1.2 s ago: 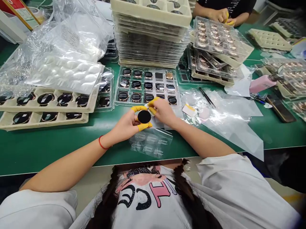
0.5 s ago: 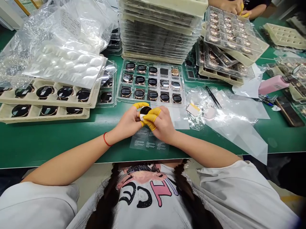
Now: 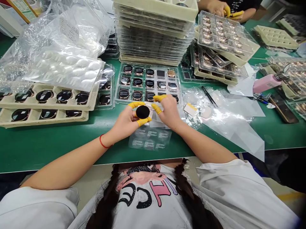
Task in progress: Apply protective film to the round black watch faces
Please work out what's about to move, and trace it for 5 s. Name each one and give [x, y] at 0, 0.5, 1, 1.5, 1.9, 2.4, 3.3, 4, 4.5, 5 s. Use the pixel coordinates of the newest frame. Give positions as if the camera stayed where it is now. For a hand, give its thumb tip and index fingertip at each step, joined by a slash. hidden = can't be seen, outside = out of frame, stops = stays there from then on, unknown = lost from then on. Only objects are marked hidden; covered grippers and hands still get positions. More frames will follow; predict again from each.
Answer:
round black watch face: [142, 112] [133, 100] [138, 104] [146, 113] stops
small white wipe: [155, 107] [150, 112] [150, 112] hidden hidden hidden hidden hidden hidden hidden
clear sheet of printed films: [151, 138] [150, 110] [146, 118] [152, 130] stops
round printed protective film: hidden hidden [163, 103] [146, 114] stops
white and orange scraper card: [190, 109] [190, 109] [190, 109] [190, 109] [190, 109] [190, 109] [190, 109] [146, 116] [147, 110] [148, 101]
left hand: [151, 119]/[143, 105] [142, 110]/[133, 92] [146, 114]/[138, 97] [151, 123]/[147, 106] [151, 123]/[148, 107] [152, 123]/[148, 107] [151, 122]/[148, 107] [151, 122]/[149, 108] [150, 123]/[148, 108] [153, 122]/[149, 108]
right hand: [154, 104]/[154, 101] [160, 104]/[161, 98] [167, 103]/[168, 103] [147, 109]/[151, 111] [147, 109]/[151, 111] [147, 110]/[151, 111] [186, 110]/[196, 109] [150, 118]/[148, 116] [150, 115]/[148, 114] [149, 104]/[149, 103]

